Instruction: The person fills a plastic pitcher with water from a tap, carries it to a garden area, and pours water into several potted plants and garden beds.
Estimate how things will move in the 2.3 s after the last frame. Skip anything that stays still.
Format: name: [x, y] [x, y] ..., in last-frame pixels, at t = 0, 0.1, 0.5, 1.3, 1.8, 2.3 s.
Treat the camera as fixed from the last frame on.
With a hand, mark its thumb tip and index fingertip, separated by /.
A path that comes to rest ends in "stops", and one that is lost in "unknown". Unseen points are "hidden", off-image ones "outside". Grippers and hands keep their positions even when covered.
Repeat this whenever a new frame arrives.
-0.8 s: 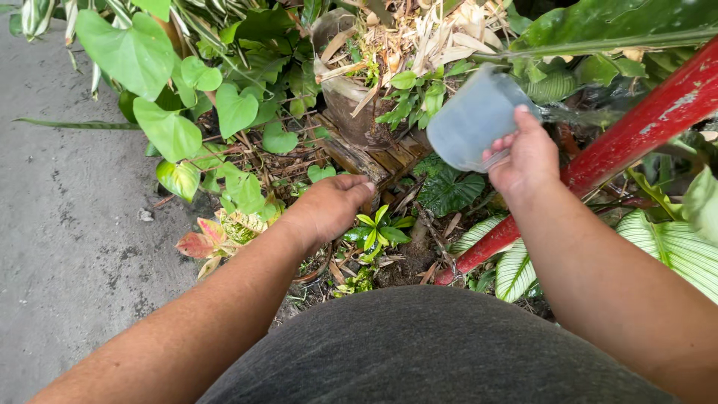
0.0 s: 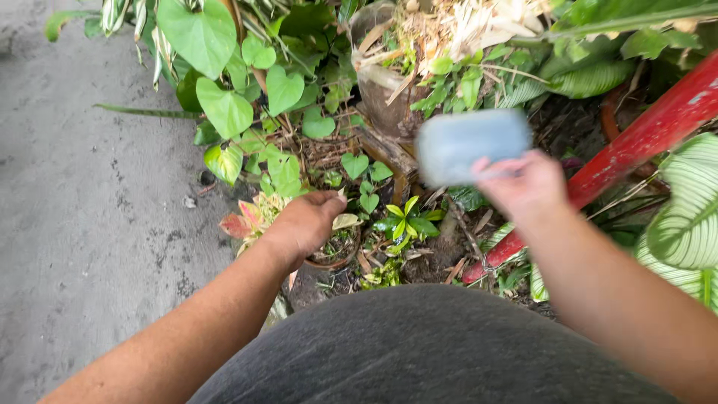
translucent plastic pitcher: [473, 147] [529, 109] [396, 194] [285, 355] [287, 377] outside
left hand: [343, 199]/[338, 197] [348, 199]/[342, 194] [316, 237]/[317, 231] [244, 382]/[236, 357] outside/[230, 383] outside
right hand: [520, 155]/[504, 144] [572, 130]/[554, 115] [453, 176]/[448, 188] [293, 329]/[302, 328] [291, 348]/[301, 344] [178, 396]/[196, 389]

